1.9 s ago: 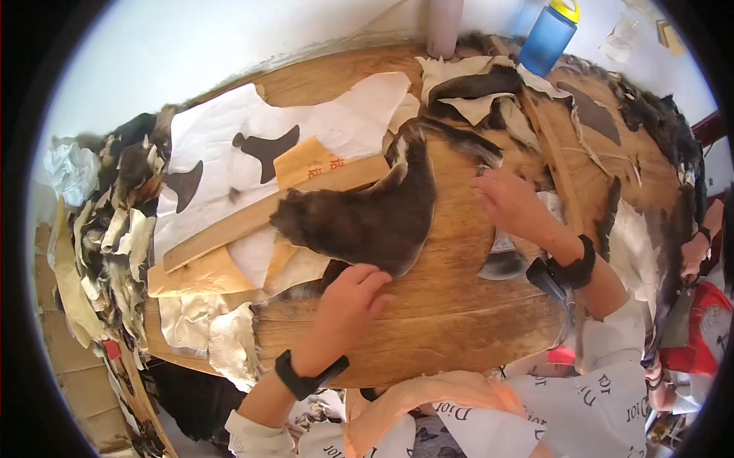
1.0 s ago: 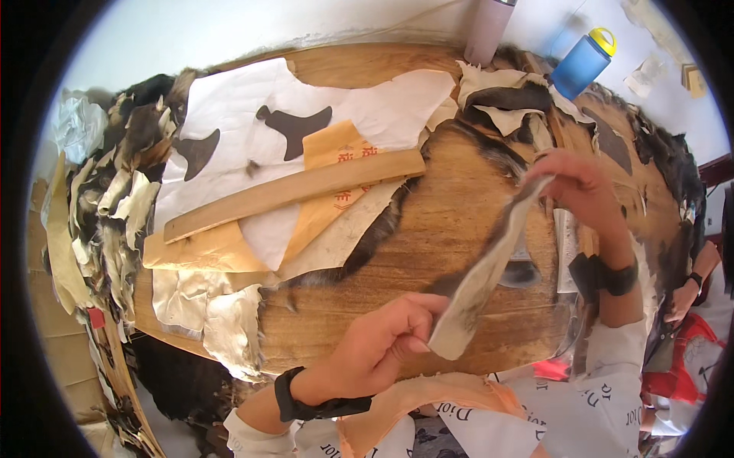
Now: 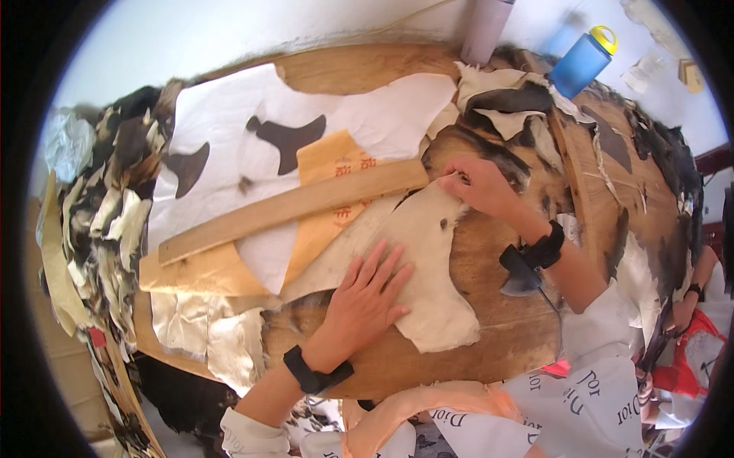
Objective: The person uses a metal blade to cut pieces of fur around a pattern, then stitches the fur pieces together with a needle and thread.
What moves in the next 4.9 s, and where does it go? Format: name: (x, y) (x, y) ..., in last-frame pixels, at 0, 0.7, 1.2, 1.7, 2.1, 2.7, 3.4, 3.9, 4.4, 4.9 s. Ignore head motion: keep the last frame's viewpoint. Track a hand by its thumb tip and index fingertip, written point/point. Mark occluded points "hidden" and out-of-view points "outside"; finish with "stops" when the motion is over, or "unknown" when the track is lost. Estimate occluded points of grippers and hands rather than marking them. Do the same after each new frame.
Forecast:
curved fur piece, dark brown with cream backing: (422, 266) (422, 262) (400, 279) stops
silver metal cutting blade: (520, 278) (520, 278) (537, 254) (321, 189) (296, 159) (240, 253) (237, 233) (151, 305) (223, 335) (215, 333)
long wooden slat: (292, 205) (292, 205) (292, 205) (257, 217) (249, 139) (217, 252) (205, 232) (188, 267) stops
white and tan paper pattern: (275, 183) (275, 183) (275, 183) (275, 183) (244, 204) (232, 213) (245, 232) (233, 192) stops
ragged cream fur offcut: (235, 349) (235, 349) (235, 349) (235, 349) (235, 349) (235, 349) (235, 349) (235, 349) (247, 371) (258, 369)
left hand: (407, 309)/(410, 267) (404, 304)/(408, 263) (228, 349)/(213, 298) (180, 242)/(177, 235) (158, 264)/(163, 270) (208, 345)/(201, 327) (199, 345)/(191, 335) (289, 385)/(257, 352) (220, 362)/(216, 359) (221, 355)/(218, 355)
right hand: (444, 184)/(448, 178) (467, 172)/(479, 161) (534, 243)/(545, 225) (350, 204)/(343, 178) (340, 163)/(322, 132) (281, 238)/(252, 227) (275, 223)/(247, 209) (180, 264)/(188, 273) (222, 343)/(220, 341) (212, 348)/(210, 344)

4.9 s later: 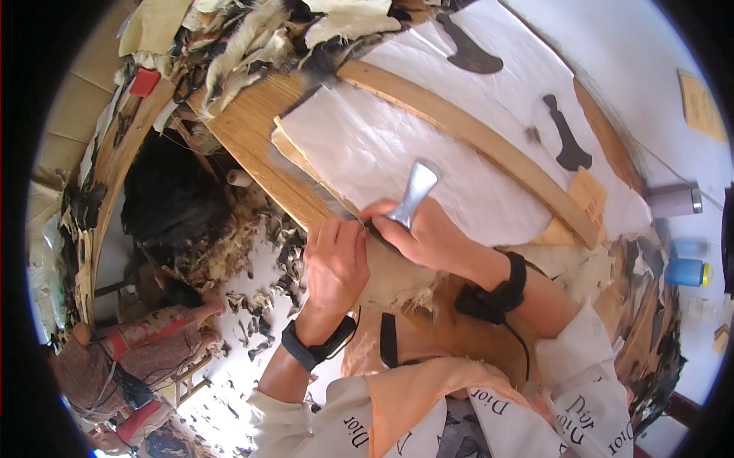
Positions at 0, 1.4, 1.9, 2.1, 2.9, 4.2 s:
silver metal cutting blade: (401, 212) (423, 242) (555, 159) (527, 161) (435, 232) (403, 253)
ragged cream fur offcut: (392, 281) (274, 56) (375, 66) stops
thin fur trimming strip: hidden (430, 293) (430, 293) (430, 293) (444, 269) (455, 260)
left hand: (359, 233)/(358, 231) (203, 33)/(215, 37) (509, 224)/(541, 157) (490, 256)/(491, 248) (442, 258)/(441, 257) (394, 303)/(418, 267)
right hand: (374, 221)/(367, 214) (415, 258)/(400, 264) (521, 144)/(525, 159) (518, 174)/(540, 172) (422, 302)/(435, 283) (424, 287)/(432, 285)

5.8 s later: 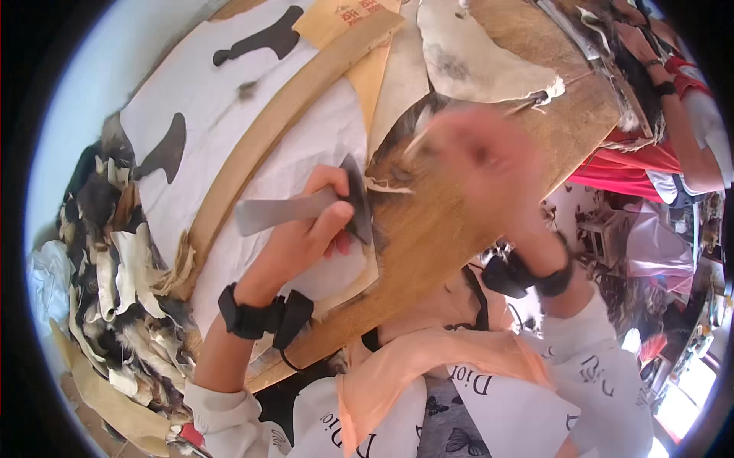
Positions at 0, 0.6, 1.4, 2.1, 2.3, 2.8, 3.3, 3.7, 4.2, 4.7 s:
silver metal cutting blade: (321, 206) (330, 223) (264, 219) (318, 215) (322, 217) (331, 213) (315, 211) outside outside outside
thin fur trimming strip: (396, 172) (378, 182) hidden hidden hidden hidden hidden hidden hidden hidden
left hand: (349, 198)/(344, 197) (358, 228)/(349, 215) (243, 200)/(273, 201) (351, 210)/(347, 209) (361, 219)/(352, 212) (377, 220)/(355, 201) (368, 204)/(357, 209) (495, 128)/(485, 92) (292, 168)/(291, 167) (155, 244)/(156, 233)
right hand: (450, 142)/(445, 125) (402, 190)/(402, 184) (506, 210)/(507, 202) (380, 181)/(386, 180) (384, 178)/(388, 179) (385, 175)/(388, 173) (544, 170)/(527, 137) (501, 28)/(495, 13) (476, 7)/outside outside

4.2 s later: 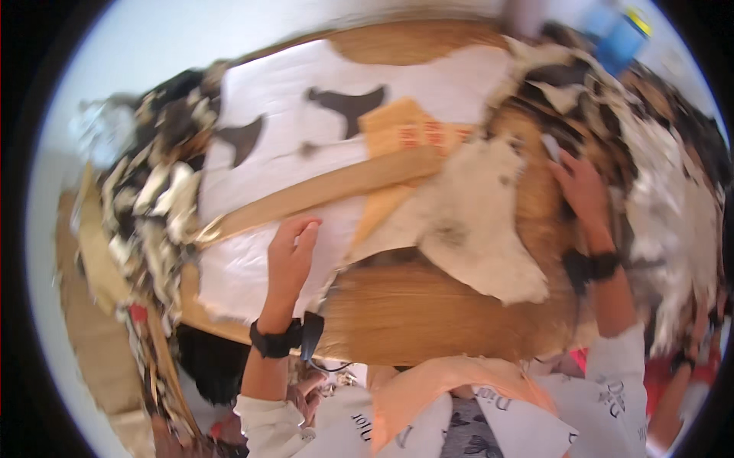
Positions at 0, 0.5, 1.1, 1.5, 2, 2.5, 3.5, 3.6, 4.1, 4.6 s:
curved fur piece, dark brown with cream backing: (479, 223) (479, 223) (479, 223) (479, 223) (475, 240) (456, 279) (467, 255) (468, 254) (461, 262) (461, 262)
silver metal cutting blade: (555, 153) (561, 162) (569, 174) (574, 181) stops
long wooden slat: (327, 189) (327, 189) (327, 189) (327, 189) (327, 189) (327, 189) (327, 189) (327, 189) (312, 203) (320, 149)
white and tan paper pattern: (315, 166) (315, 166) (320, 166) (321, 171) (313, 173) (313, 173) (313, 173) (313, 173) (313, 173) (316, 196)
left hand: (310, 227)/(313, 223) (203, 195)/(209, 185) (217, 188)/(210, 196) (209, 182)/(202, 191) (369, 277)/(368, 268) (399, 284)/(401, 291) (458, 293)/(442, 232) (457, 292)/(443, 231) (372, 252)/(347, 220) (393, 253)/(412, 227)
right hand: (553, 164)/(560, 152) (490, 114)/(482, 100) (442, 111)/(427, 93) (432, 127)/(422, 106) (496, 144)/(496, 143) (491, 196)/(497, 187) (482, 170)/(487, 165) (480, 171)/(487, 169) (429, 183)/(424, 151) (419, 129)/(397, 74)

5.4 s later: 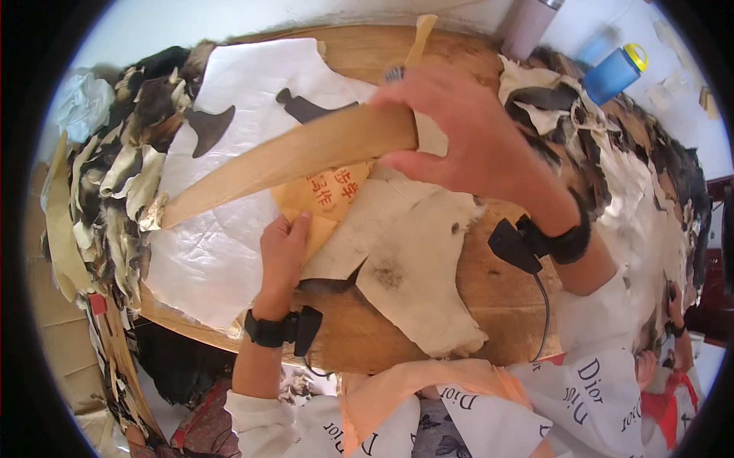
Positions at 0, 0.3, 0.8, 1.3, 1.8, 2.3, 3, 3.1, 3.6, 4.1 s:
long wooden slat: (292, 155) (281, 169) (285, 160) stops
white and tan paper pattern: (252, 195) (257, 152) (267, 144) (272, 143) stops
needle with white thread: hidden hidden hidden hidden (589, 308) (586, 293) (549, 292) (516, 285) (475, 253) (474, 250)
left hand: (306, 213)/(311, 221) (299, 217)/(301, 211) (265, 238)/(263, 225) (281, 235)/(283, 223) (280, 239)/(282, 228) (286, 251)/(290, 243) (365, 264)/(375, 240) (438, 282)/(454, 231) (469, 263)/(473, 264) (462, 255)/(466, 257)
right hand: (396, 156)/(382, 107) (398, 158)/(389, 137) (506, 227)/(503, 214) (584, 329)/(581, 323) (602, 306)/(613, 290) (590, 292)/(596, 292) (555, 298)/(562, 291) (519, 290)/(527, 280) (486, 261)/(483, 256) (488, 253)/(485, 233)

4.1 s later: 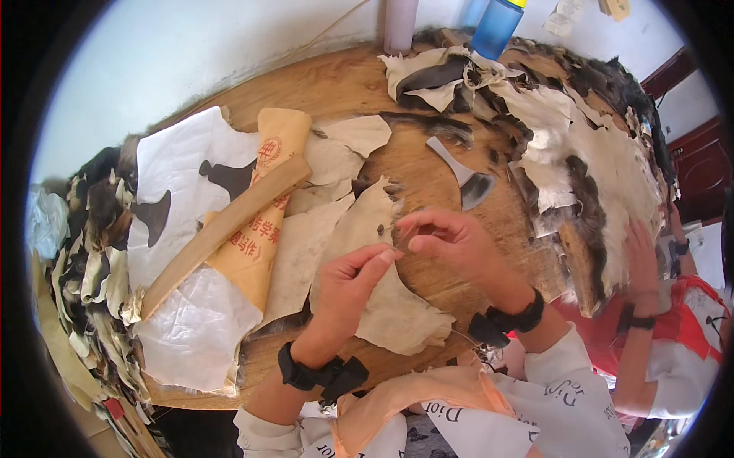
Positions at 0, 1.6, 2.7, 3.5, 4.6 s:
curved fur piece, dark brown with cream backing: (378, 286) (378, 286) (361, 289) (369, 272) (371, 273)
needle with white thread: (398, 244) (164, 245) (227, 222) (234, 218) (235, 217)
left hand: (387, 253)/(395, 254) (101, 322)/(84, 312) (320, 304)/(298, 294) (337, 248)/(323, 234) (339, 246)/(326, 232)
right hand: (413, 242)/(405, 224) outside (349, 217)/(337, 212) (350, 228)/(338, 218) (352, 232)/(340, 219)

